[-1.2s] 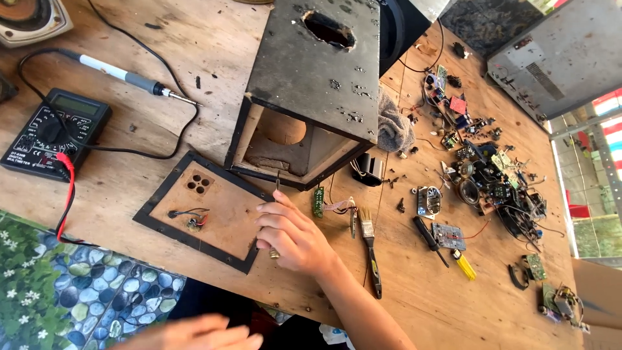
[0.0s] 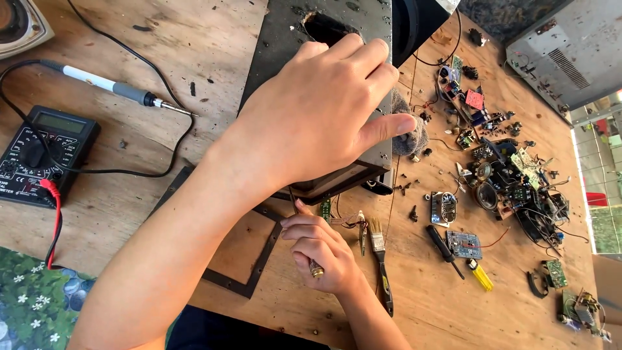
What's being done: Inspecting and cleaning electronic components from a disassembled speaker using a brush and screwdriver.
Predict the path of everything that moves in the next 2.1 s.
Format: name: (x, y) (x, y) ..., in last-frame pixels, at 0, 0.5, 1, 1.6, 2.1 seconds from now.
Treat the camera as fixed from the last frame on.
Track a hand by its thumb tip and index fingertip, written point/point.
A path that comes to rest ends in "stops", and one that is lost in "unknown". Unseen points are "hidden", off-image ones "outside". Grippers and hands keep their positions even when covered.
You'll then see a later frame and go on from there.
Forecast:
clear-handled screwdriver: (304, 233) (316, 227) hidden hidden hidden
left hand: (413, 127)/(378, 90) (418, 132)/(372, 90) (413, 123)/(385, 69) (409, 120)/(370, 74) (410, 122)/(368, 78)
right hand: (301, 252)/(297, 255) (315, 243)/(308, 236) (278, 164)/(290, 194) (261, 150)/(268, 178) (289, 164)/(287, 196)

